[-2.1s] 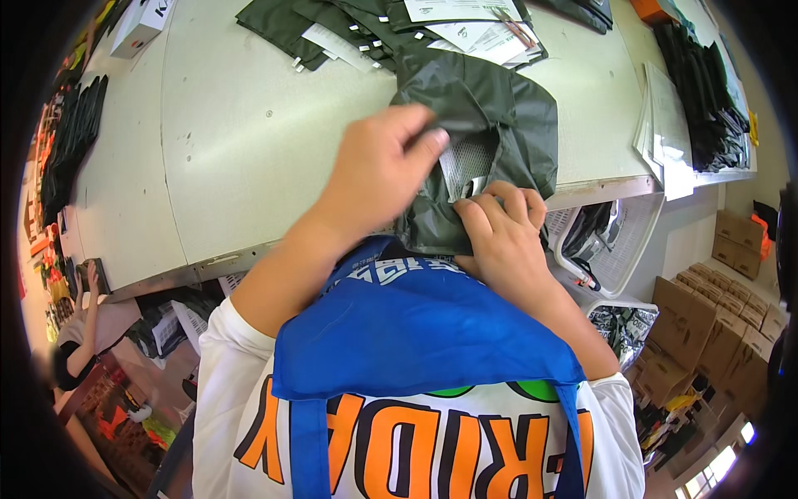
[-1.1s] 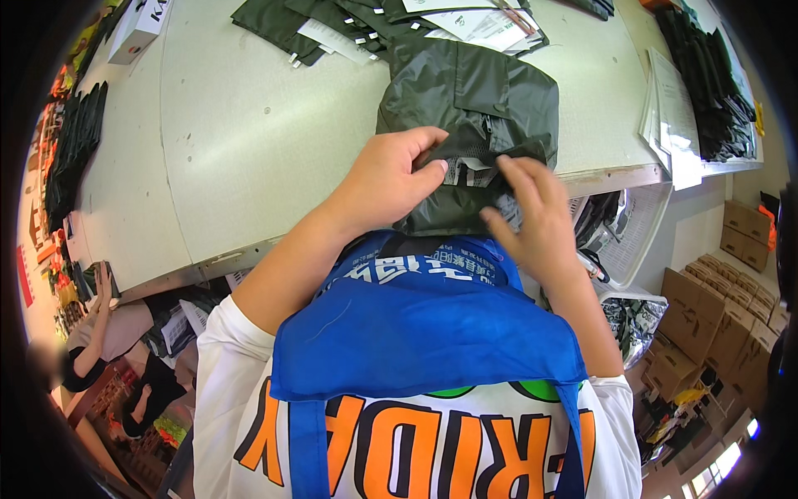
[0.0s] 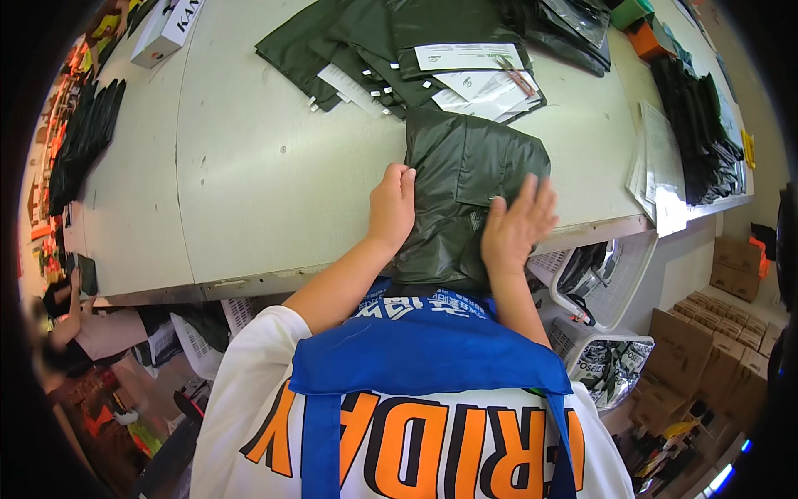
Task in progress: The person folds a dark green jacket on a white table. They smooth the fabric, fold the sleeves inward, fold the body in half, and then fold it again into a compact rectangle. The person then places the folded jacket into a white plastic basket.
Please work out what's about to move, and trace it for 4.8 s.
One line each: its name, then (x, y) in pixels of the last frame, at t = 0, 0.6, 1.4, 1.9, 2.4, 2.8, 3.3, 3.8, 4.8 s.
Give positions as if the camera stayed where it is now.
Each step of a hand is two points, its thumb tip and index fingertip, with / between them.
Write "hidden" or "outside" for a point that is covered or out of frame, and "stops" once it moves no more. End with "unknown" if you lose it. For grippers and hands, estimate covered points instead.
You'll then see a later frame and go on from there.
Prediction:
dark green jacket: (464, 197) (478, 190) (449, 190) (465, 192) (469, 188) (434, 193) (431, 192) (441, 184) (365, 180)
green zip pouch with paper insert: (303, 54) (303, 54) (303, 54) (306, 52) (273, 180) (267, 194) (260, 189) (299, 201) (290, 199)
green zip pouch with paper insert: hidden hidden hidden hidden hidden hidden (217, 220) (233, 199) (233, 199)
left hand: (413, 171)/(407, 172) (440, 203)/(439, 185) (430, 236)/(443, 239) (329, 87)/(322, 98) (280, 247)/(279, 260) (271, 245)/(268, 251) (270, 225)/(272, 222) (303, 249)/(301, 241) (270, 144)/(278, 156)
right hand: (489, 199)/(522, 176) (512, 210)/(520, 181) (457, 233)/(492, 168) (472, 236)/(505, 175) (477, 230)/(509, 170) (446, 232)/(468, 170) (443, 232)/(467, 170) (450, 226)/(472, 167) (392, 214)/(401, 145)

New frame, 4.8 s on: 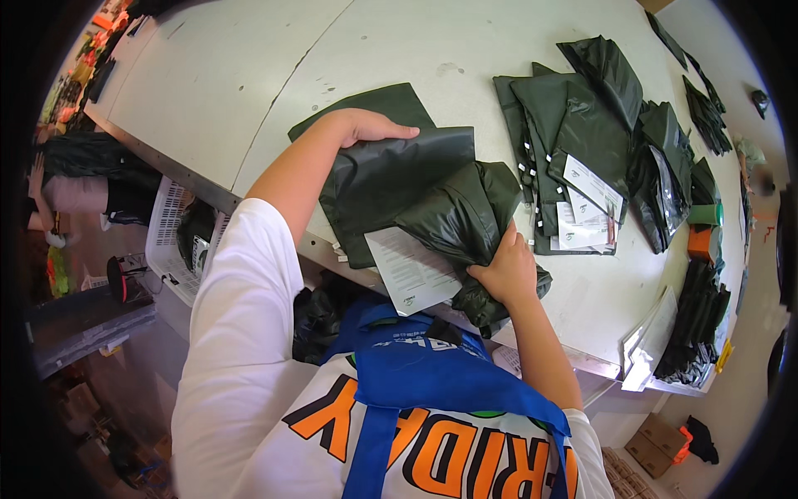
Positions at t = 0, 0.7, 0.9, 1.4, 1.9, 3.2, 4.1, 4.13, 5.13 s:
dark green jacket: (471, 227) (467, 226) (465, 226) (482, 227) (485, 226) (508, 237) (480, 225) (483, 225) (476, 309)
green zip pouch with paper insert: (393, 193) (393, 189) (397, 178) (416, 169) (409, 182) (405, 178) (416, 140) (422, 137) (436, 167)
left hand: (416, 135)/(403, 147) (406, 137)/(412, 134) (410, 121)/(427, 114) (393, 250)/(399, 237) (389, 238)/(356, 209) (433, 258)/(441, 229) (402, 205)/(408, 196) (405, 208)/(410, 199) (512, 237)/(513, 232)
right hand: (475, 269)/(516, 222) (474, 272)/(512, 223) (473, 273)/(512, 224) (478, 268)/(522, 225) (479, 265)/(528, 223) (499, 265)/(536, 234) (492, 259)/(518, 199) (493, 259)/(521, 200) (473, 268)/(492, 231)

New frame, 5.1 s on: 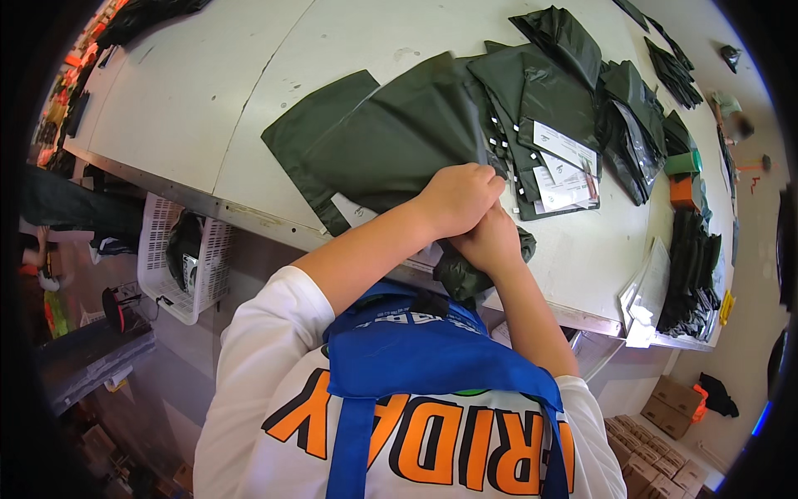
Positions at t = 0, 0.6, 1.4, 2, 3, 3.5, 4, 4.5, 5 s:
dark green jacket: (464, 272) (473, 265) (510, 241) (499, 240) (453, 231) (449, 241) (439, 239) (444, 238) (457, 242)
green zip pouch with paper insert: (405, 140) (476, 119) (529, 136) (524, 136) (476, 150) (454, 152) (440, 152) (432, 155) (450, 150)
left hand: (486, 194)/(487, 189) (470, 221)/(487, 209) (442, 201)/(461, 176) (445, 200)/(443, 180) (407, 227)/(403, 223) (437, 230)/(426, 186) (422, 242)/(409, 194) (415, 242)/(404, 194) (425, 234)/(409, 192)
right hand: (454, 232)/(467, 194) (477, 213)/(496, 182) (534, 195)/(527, 188) (540, 193)/(528, 175) (480, 189)/(494, 178) (474, 201)/(479, 206) (454, 205)/(456, 194) (466, 194)/(463, 182) (459, 189)/(462, 166)

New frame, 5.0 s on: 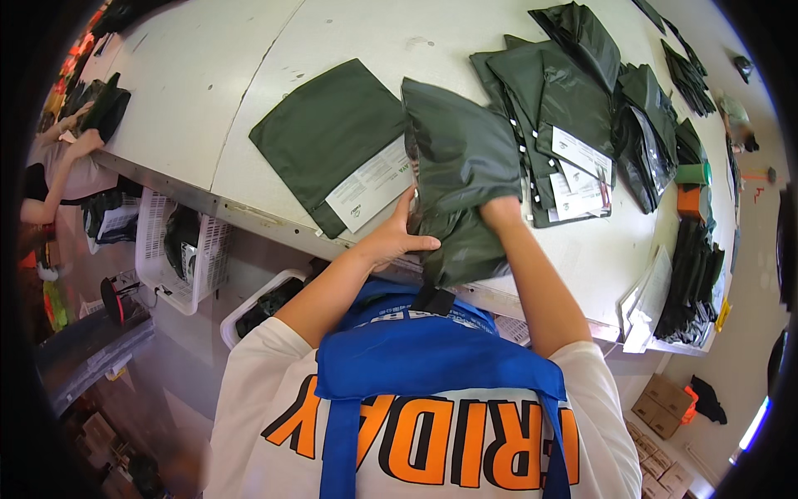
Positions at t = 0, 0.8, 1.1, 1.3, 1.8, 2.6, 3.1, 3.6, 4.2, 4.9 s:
dark green jacket: (464, 246) (420, 247) (427, 255) (431, 259) (441, 261) (453, 183) (460, 206) (491, 233) (486, 246) (492, 257)
green zip pouch with paper insert: (459, 150) (433, 161) (436, 164) (438, 168) (439, 171) (520, 215) (491, 266) (514, 275) (524, 280) (524, 292)
left hand: (432, 241)/(414, 191) (412, 236)/(396, 202) (400, 241)/(377, 190) (413, 263)/(405, 225) (405, 230)/(394, 204) (424, 162)/(435, 159) (466, 216)/(452, 192) (486, 257)/(472, 222) (499, 241)/(490, 227) (479, 226)/(492, 244)

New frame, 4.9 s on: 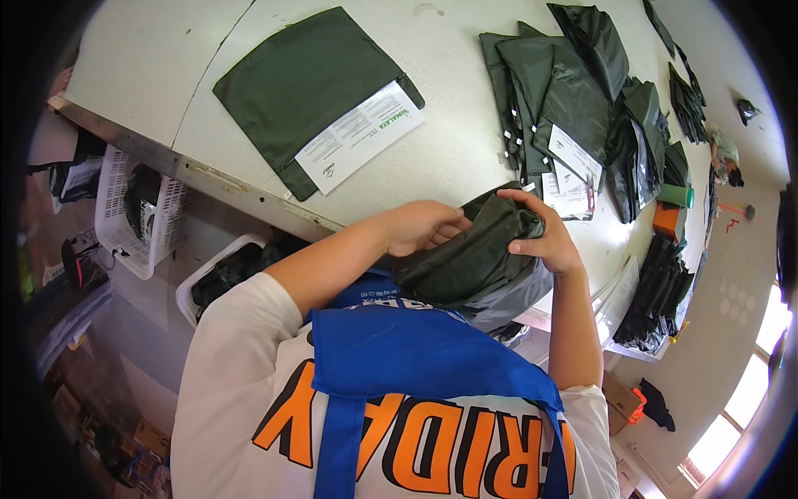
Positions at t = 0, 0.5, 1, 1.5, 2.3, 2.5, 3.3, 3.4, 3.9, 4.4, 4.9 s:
dark green jacket: (476, 252) (476, 253) (453, 247) (460, 243) (440, 236) (459, 221) (463, 209) (460, 219) (448, 220) (465, 190) (470, 192)
green zip pouch with paper insert: (505, 293) (507, 297) (498, 290) (496, 279) (500, 247) (506, 234) (508, 230) (509, 228) (493, 232) (494, 220) (486, 225)
left hand: (467, 216)/(476, 237) (456, 220)/(453, 213) (454, 185)/(454, 176) (455, 191)/(454, 184) (396, 221)/(400, 220) (431, 206)/(433, 208) (433, 233)/(424, 231) (432, 231)/(422, 230) (413, 239)/(407, 224) (451, 196)/(445, 192) (455, 201)/(449, 202)
right hand: (508, 252)/(502, 197) (524, 250)/(512, 200) (486, 231)/(482, 201) (484, 208)/(494, 189) (471, 224)/(490, 189) (436, 271)/(441, 235) (452, 243)/(448, 209) (463, 236)/(460, 218) (465, 223)/(467, 201) (434, 224)/(445, 187) (454, 223)/(478, 174)

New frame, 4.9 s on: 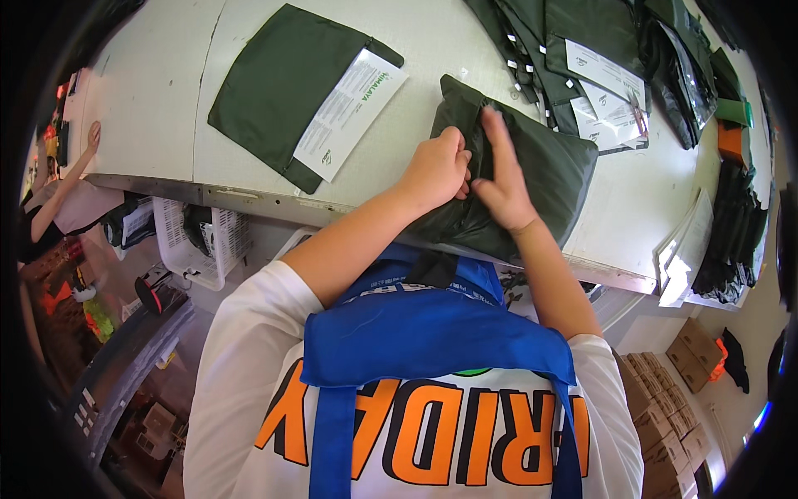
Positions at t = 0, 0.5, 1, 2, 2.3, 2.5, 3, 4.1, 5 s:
dark green jacket: (482, 141) (484, 143) (487, 145) (469, 161) (468, 158) (467, 156) (460, 161) hidden hidden
left hand: (470, 155)/(463, 157) (478, 143)/(467, 141) (437, 217)/(433, 209) (429, 228)/(420, 227) (428, 228)/(420, 227) (425, 231)/(419, 227) (436, 168)/(419, 152) (472, 135)/(461, 128) (474, 130)/(464, 122)
right hand: (473, 180)/(486, 118) (442, 243)/(440, 237) (452, 216)/(461, 215) (610, 175)/(600, 199) (448, 241)/(440, 228) (441, 237)/(433, 228) (484, 179)/(492, 147) (461, 209)/(471, 197) (443, 269)/(444, 264)

